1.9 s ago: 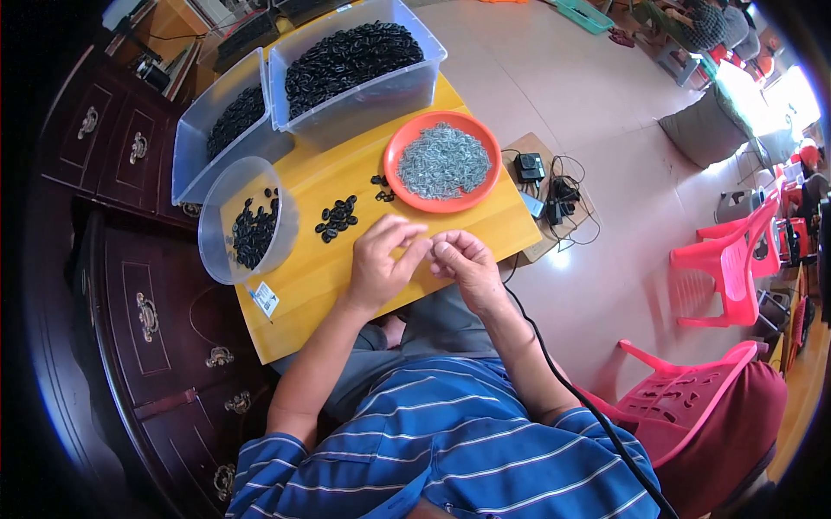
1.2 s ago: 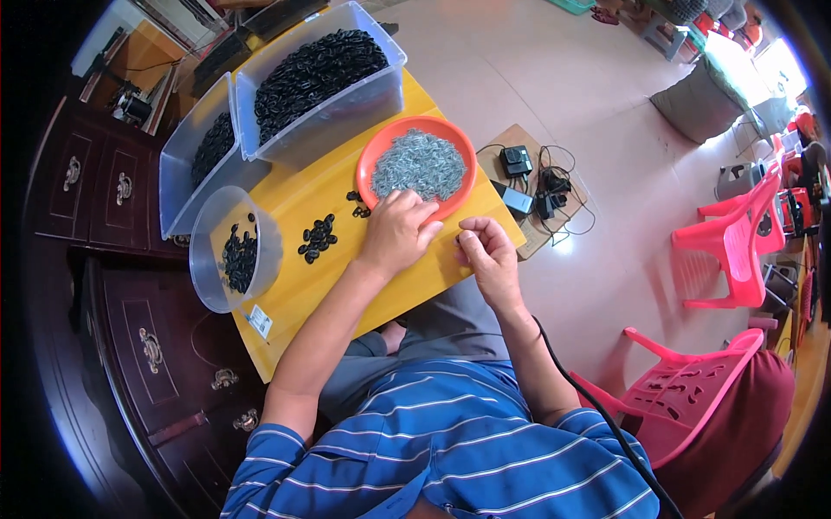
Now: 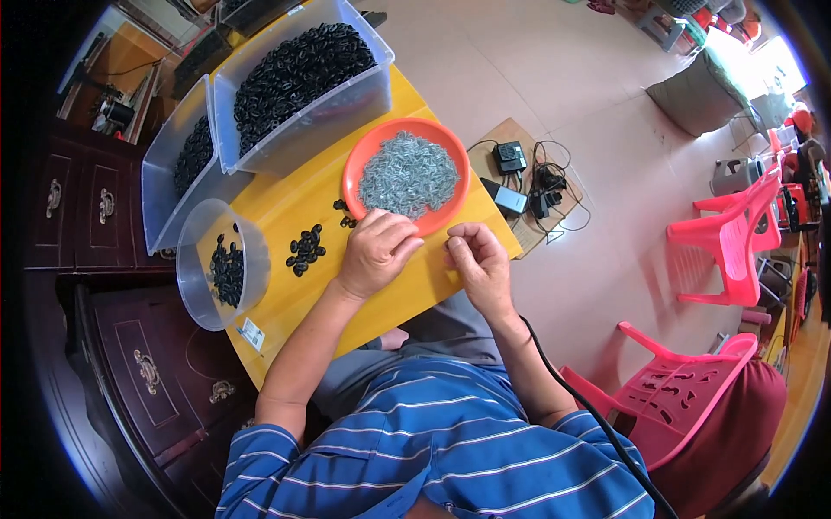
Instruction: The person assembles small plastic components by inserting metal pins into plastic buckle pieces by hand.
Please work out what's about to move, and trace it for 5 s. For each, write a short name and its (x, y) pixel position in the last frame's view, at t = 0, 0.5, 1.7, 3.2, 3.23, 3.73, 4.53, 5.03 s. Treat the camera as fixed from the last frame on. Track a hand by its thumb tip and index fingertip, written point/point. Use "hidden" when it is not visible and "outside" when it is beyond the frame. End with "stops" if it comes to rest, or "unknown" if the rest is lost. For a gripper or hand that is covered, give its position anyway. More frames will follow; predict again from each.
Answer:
left hand: (418, 240)/(414, 233) (418, 239)/(414, 236) (378, 281)/(375, 279) (348, 298)/(353, 311) (349, 300)/(353, 312) (348, 298)/(355, 305) (368, 283)/(373, 285) (367, 284)/(372, 288)
right hand: (454, 239)/(451, 234) (446, 246)/(442, 241) (389, 274)/(381, 275) (408, 242)/(412, 240) (416, 230)/(421, 228) (421, 227)/(424, 220) (387, 285)/(388, 276) (387, 285)/(390, 280)

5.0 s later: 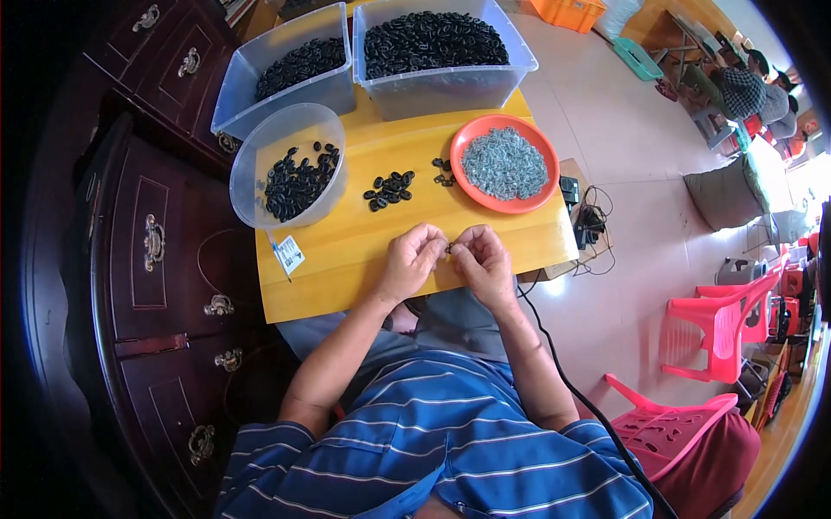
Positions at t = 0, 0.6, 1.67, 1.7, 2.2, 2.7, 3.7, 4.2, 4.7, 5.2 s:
black oval plastic buckle cap: hidden hidden (393, 213) (396, 214) (427, 238) (426, 243) (430, 247) (437, 250) (442, 246) (443, 243)
left hand: (441, 241)/(443, 247) (430, 235)/(429, 226) (397, 215)/(392, 211) (400, 217)/(395, 213) (425, 241)/(432, 233) (421, 239)/(427, 234) (427, 241)/(433, 238) (435, 243)/(436, 239) (444, 259)/(453, 235) (441, 252)/(447, 237)

